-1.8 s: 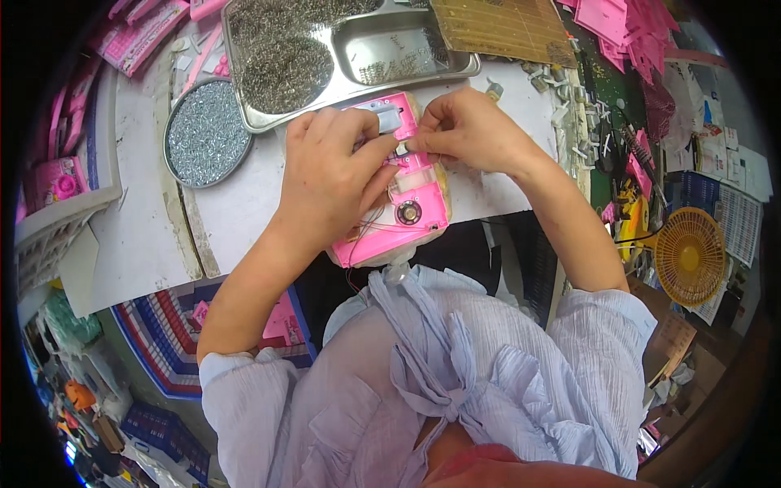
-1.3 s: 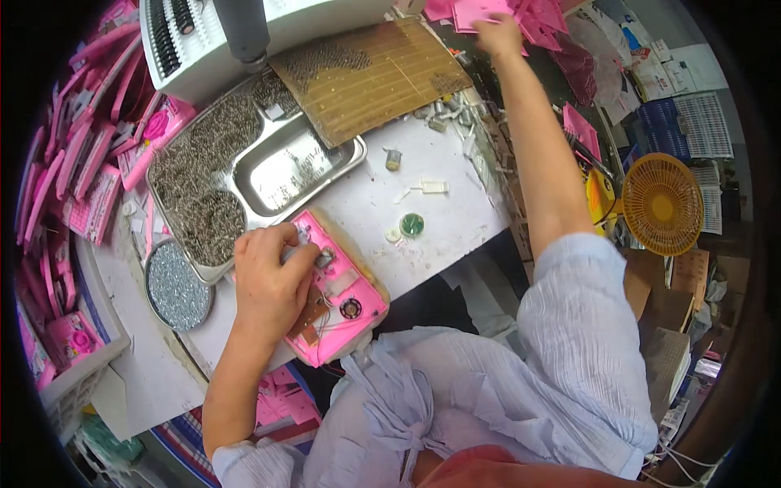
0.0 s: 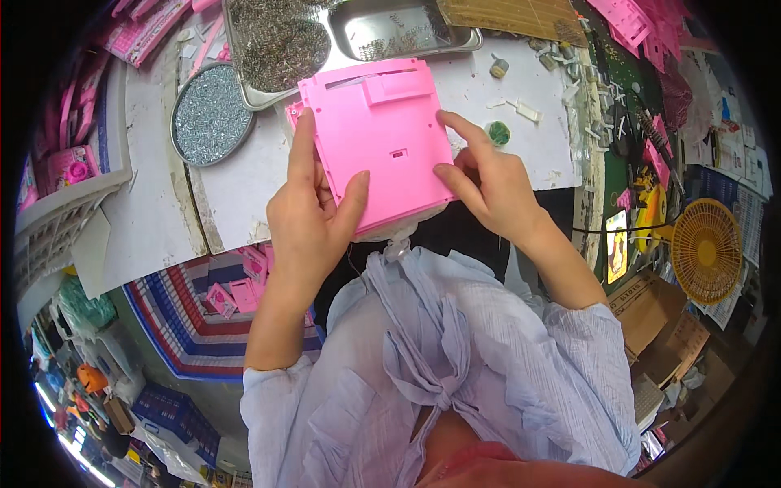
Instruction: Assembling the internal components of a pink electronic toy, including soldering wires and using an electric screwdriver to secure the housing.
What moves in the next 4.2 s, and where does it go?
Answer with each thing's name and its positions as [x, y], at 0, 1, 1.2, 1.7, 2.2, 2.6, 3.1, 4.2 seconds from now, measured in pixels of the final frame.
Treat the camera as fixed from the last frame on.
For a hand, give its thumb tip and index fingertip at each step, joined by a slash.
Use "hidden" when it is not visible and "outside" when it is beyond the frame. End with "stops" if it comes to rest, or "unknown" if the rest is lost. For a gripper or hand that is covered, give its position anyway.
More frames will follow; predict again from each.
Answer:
pink plastic back cover: [378, 144] [367, 155] [363, 151] stops
left hand: [357, 178]/[298, 116] [341, 202]/[310, 161] [331, 200]/[312, 160] [217, 132]/[213, 131] [238, 140]/[237, 143] [285, 161]/[288, 152] [317, 127]/[304, 135] [315, 157]/[307, 155]
right hand: [440, 169]/[443, 115] [435, 184]/[411, 139] [435, 181]/[409, 135] [274, 100]/[266, 90] [235, 61]/[242, 55] [400, 69]/[403, 62] [341, 51]/[337, 39] [423, 136]/[419, 126]

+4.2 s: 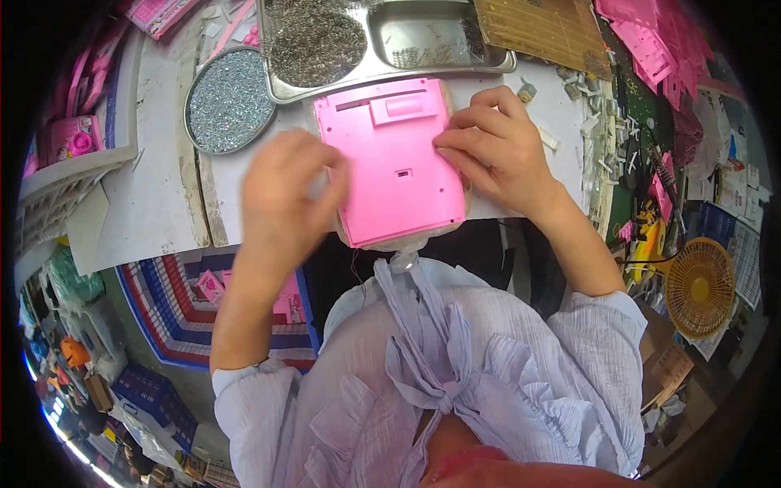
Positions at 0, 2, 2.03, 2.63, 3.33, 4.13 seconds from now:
grey electric screwdriver: hidden [675, 255] [675, 255] [678, 262] [586, 297] [580, 194]
left hand: [338, 162]/[329, 159] [432, 237]/[430, 222] [432, 237]/[430, 223] [414, 228]/[410, 216] [403, 193]/[387, 194] [410, 199]/[397, 191]
right hand: [448, 154]/[445, 143] [643, 315]/[647, 245] [643, 318]/[647, 248] [642, 316]/[639, 245] [491, 287]/[513, 264] [445, 169]/[480, 154]

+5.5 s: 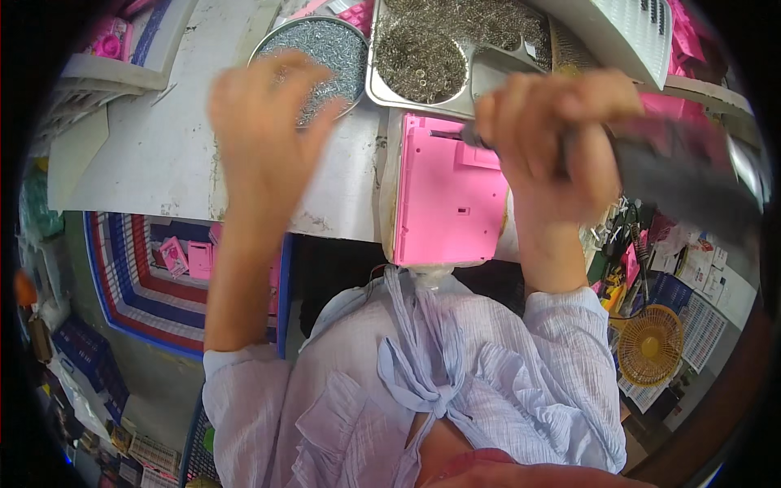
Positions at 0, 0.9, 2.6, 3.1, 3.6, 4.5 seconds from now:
grey electric screwdriver: [635, 165] [595, 150] [566, 297] [596, 359] [538, 354] [667, 240]
left hand: [333, 108]/[327, 92] [327, 89]/[319, 86] [377, 207]/[374, 193] [406, 250]/[408, 247] [407, 250]/[427, 186] [444, 222]/[471, 199]
right hand: [588, 137]/[562, 105] [437, 130]/[467, 126] [450, 295]/[460, 263] [548, 379]/[531, 311] [423, 339]/[444, 311] [618, 211]/[615, 189]

